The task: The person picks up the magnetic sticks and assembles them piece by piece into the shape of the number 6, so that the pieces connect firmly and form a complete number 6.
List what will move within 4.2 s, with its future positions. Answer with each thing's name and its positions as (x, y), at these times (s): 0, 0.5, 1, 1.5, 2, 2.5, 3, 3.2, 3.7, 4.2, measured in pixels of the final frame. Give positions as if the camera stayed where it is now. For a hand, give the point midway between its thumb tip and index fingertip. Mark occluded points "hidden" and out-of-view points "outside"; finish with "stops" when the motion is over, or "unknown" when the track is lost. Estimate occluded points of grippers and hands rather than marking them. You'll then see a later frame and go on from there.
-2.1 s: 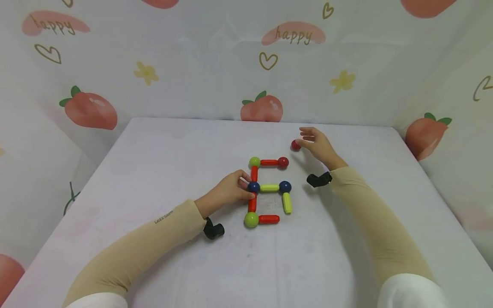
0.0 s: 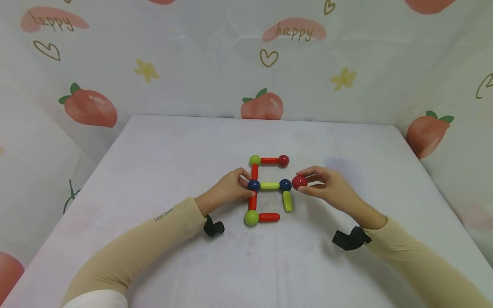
red magnetic ball: (299, 182) (292, 214) (291, 217) (289, 217) stops
left hand: (251, 188) (251, 188) (251, 186) (269, 212) (266, 222) stops
right hand: (296, 184) (290, 216) (288, 219) (288, 220) (288, 221) (285, 222) (285, 221) (285, 221) (289, 201) (285, 200)

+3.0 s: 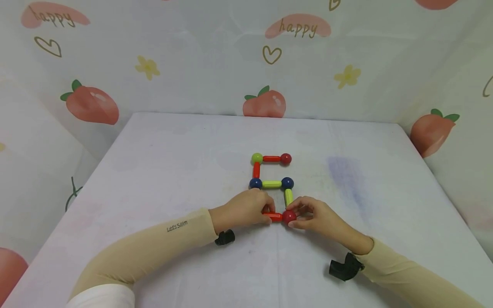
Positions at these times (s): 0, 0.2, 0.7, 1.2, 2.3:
right hand: (287, 220) (287, 220) (292, 200) (288, 199) (287, 199)

